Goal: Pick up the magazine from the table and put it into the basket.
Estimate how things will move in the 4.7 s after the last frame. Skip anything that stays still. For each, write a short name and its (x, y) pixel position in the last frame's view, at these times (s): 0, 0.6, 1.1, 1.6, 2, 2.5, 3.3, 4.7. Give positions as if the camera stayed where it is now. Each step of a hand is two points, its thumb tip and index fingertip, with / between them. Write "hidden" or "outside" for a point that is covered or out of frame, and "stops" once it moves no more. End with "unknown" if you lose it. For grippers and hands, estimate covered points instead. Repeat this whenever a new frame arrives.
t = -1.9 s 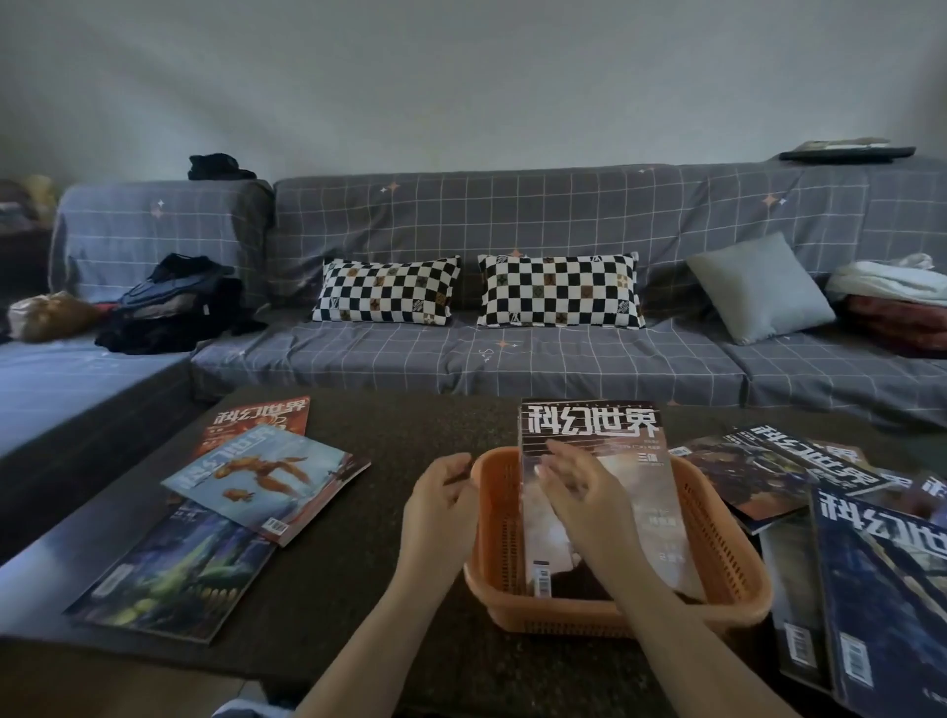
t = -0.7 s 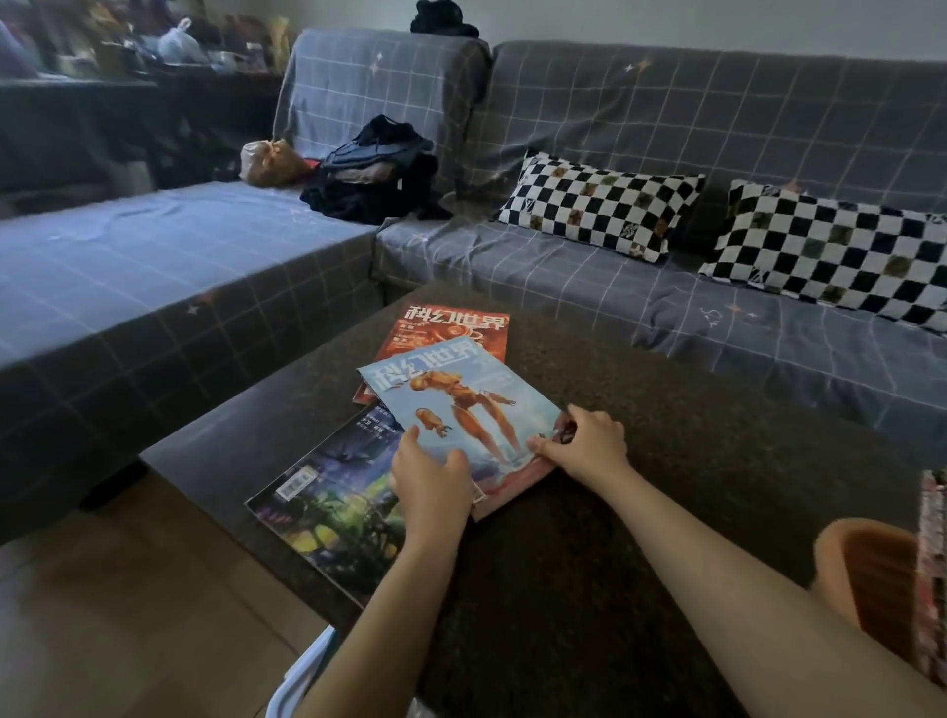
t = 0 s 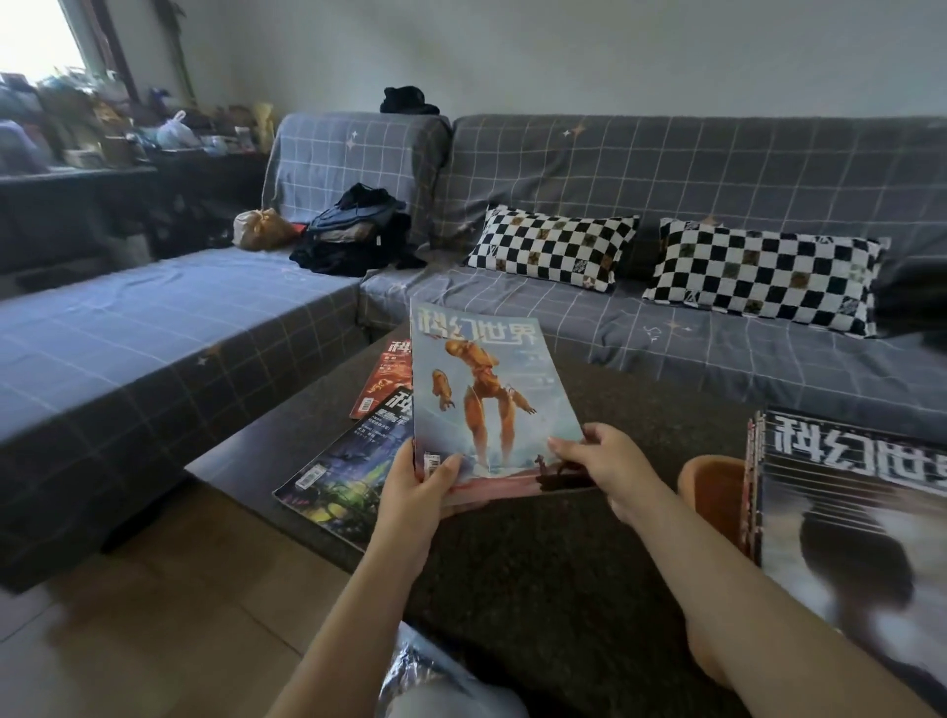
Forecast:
light blue magazine with orange robot: (488, 403) (818, 435) (905, 546) (874, 560) (872, 566) (873, 557) stops
dark magazine with blue-green forest cover: (352, 474) (352, 474) (352, 474) (352, 474) (352, 474) (352, 474) (352, 474) (520, 434)
left hand: (458, 458)/(447, 436) (733, 489)/(717, 456) (832, 584)/(791, 531) (783, 562)/(764, 527) (791, 563)/(762, 531) (776, 537)/(745, 481) (420, 455)/(433, 439) (447, 409)/(426, 411)
right hand: (544, 441)/(564, 431) (899, 527)/(919, 484) outside outside outside outside (487, 475)/(495, 461) (596, 448)/(589, 460)

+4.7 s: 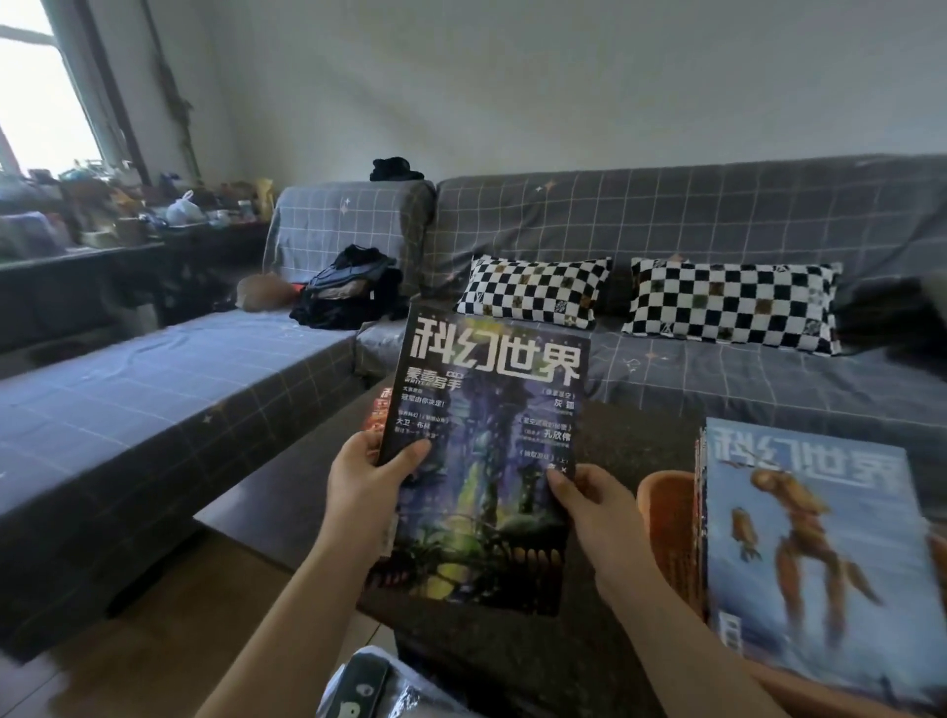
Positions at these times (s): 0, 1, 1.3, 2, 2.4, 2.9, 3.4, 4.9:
dark magazine with blue-green forest cover: (482, 456) (829, 554) (819, 559) (820, 561) (834, 546) stops
red-orange illustrated magazine: (380, 415) (380, 415) (380, 415) (380, 415) (380, 415) (380, 415) (380, 415) (581, 434)
left hand: (422, 440)/(406, 443) (750, 525)/(752, 505) (742, 523)/(727, 494) (753, 531)/(731, 501) (729, 512)/(704, 472) (529, 444)/(523, 418) (401, 425)/(396, 424) (517, 467)/(499, 455)
right hand: (550, 465)/(545, 476) (940, 562)/(946, 529) (920, 578)/(931, 547) (897, 571)/(884, 548) (888, 540)/(917, 504) (575, 421)/(574, 411) (455, 429)/(462, 424) (643, 465)/(654, 444)

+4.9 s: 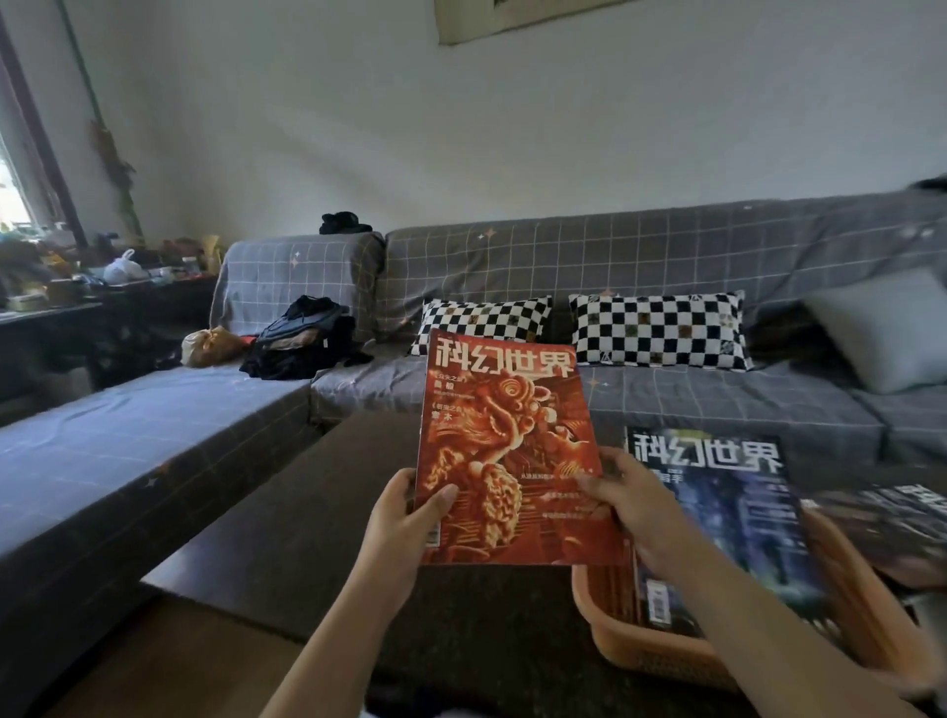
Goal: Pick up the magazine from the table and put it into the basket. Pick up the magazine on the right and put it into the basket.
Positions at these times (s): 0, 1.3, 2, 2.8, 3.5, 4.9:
red-orange illustrated magazine: (511, 452) (723, 542) (684, 527) stops
left hand: (457, 485)/(443, 478) (677, 544)/(641, 510) (629, 524)/(622, 525) (639, 513)/(631, 526) (653, 517)/(607, 499) outside
right hand: (567, 475)/(577, 456) (801, 566)/(799, 562) (738, 548)/(749, 543) (741, 524)/(722, 544) (721, 522)/(723, 541) outside

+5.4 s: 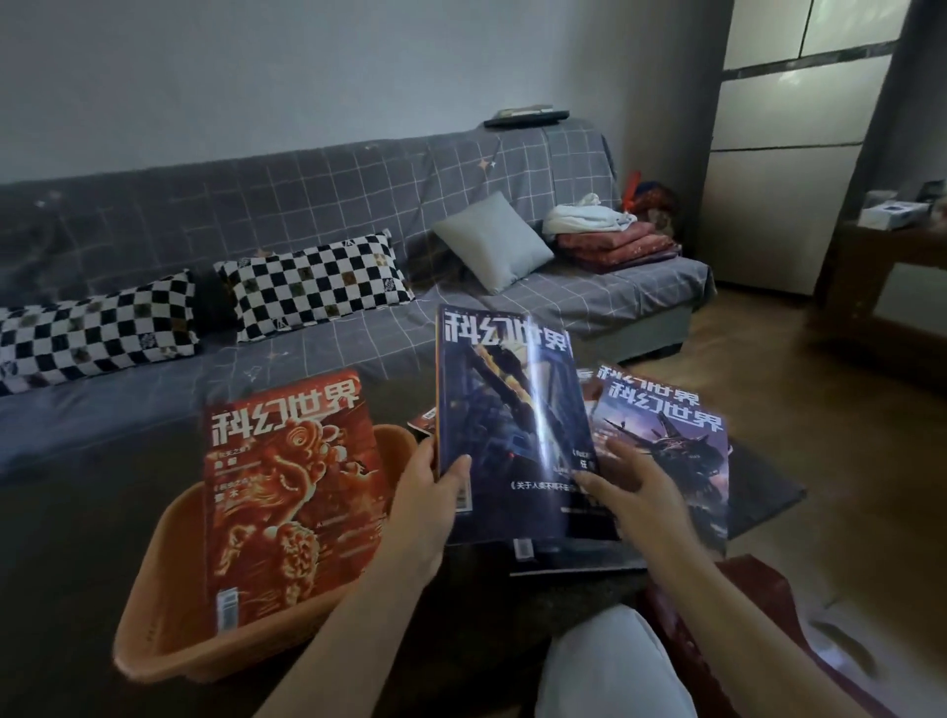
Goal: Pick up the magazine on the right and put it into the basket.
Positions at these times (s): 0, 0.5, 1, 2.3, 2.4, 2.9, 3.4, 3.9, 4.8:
navy magazine with diagonal spacecraft: (515, 426) (327, 447) (302, 486) (293, 492) (293, 492) (293, 492) (293, 492) (293, 492) hidden
purple magazine with spiked spaceship: (669, 452) (669, 452) (669, 452) (669, 452) (669, 452) (654, 450) (660, 468) (592, 451) (290, 477)
left hand: (464, 457)/(467, 437) (263, 497)/(263, 468) (252, 547)/(207, 519) (454, 473)/(441, 447) (490, 468)/(484, 441) (583, 457)/(563, 443) (611, 464)/(595, 462) (520, 460)/(507, 461) (223, 537)/(206, 541)
right hand: (572, 475)/(594, 438) (398, 458)/(411, 443) (362, 493)/(377, 475) (508, 455)/(511, 445) (546, 454)/(546, 447) (665, 487)/(694, 476) (685, 514)/(719, 500) (635, 513)/(652, 489) (357, 498)/(367, 450)

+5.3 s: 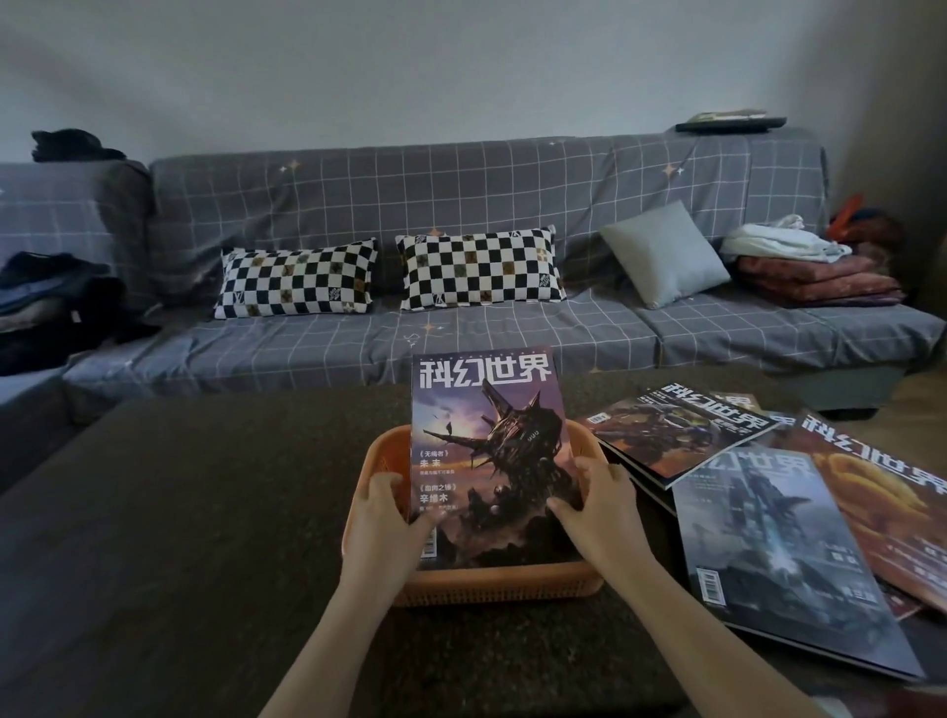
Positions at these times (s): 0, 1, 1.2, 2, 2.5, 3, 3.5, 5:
purple magazine with spiked spaceship: (493, 459) (500, 461) (485, 427) (485, 427) (485, 427) (485, 427) (485, 427) hidden
brown magazine with armored mech: (673, 429) (673, 429) (673, 429) (673, 429) (675, 431) (707, 397) (657, 370) (502, 427)
left hand: (442, 507)/(400, 471) (443, 456)/(438, 439) (486, 440)/(456, 400) (649, 393)/(634, 393) (643, 401)/(609, 397) (662, 361)/(645, 363) (587, 354)/(573, 359) (444, 416)/(439, 410)
right hand: (546, 495)/(568, 456) (545, 455)/(546, 458) (573, 443)/(576, 425) (711, 432)/(706, 457) (705, 439)/(706, 450) (728, 437)/(735, 451) (720, 405)/(723, 406) (531, 398)/(530, 394)

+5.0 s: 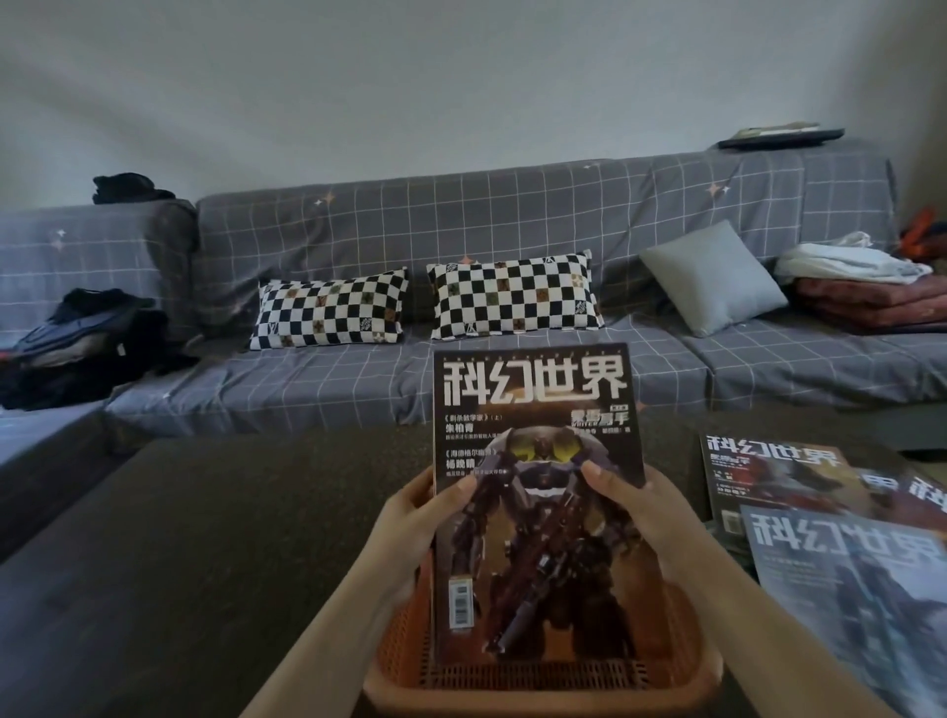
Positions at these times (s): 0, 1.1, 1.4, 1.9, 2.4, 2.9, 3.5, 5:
brown magazine with armored mech: (545, 503) (531, 496) (529, 494) (529, 491) (527, 498) (527, 498) (527, 498) hidden
gray-blue magazine with tower cover: (866, 600) (866, 600) (866, 600) (866, 600) (866, 600) (866, 600) (875, 657) (529, 497)
thick stack of magazines: (545, 496) (528, 472) stops
left hand: (476, 491)/(470, 475) (489, 475)/(457, 438) (492, 477)/(453, 440) (493, 479)/(421, 432) (509, 539)/(500, 541) (744, 583)/(751, 595) (846, 672)/(761, 615) (451, 542)/(448, 542)
right hand: (580, 470)/(576, 459) (561, 479)/(575, 434) (560, 486)/(573, 445) (561, 483)/(600, 423) (599, 543)/(642, 483) (795, 602)/(800, 567) outside (602, 533)/(609, 508)

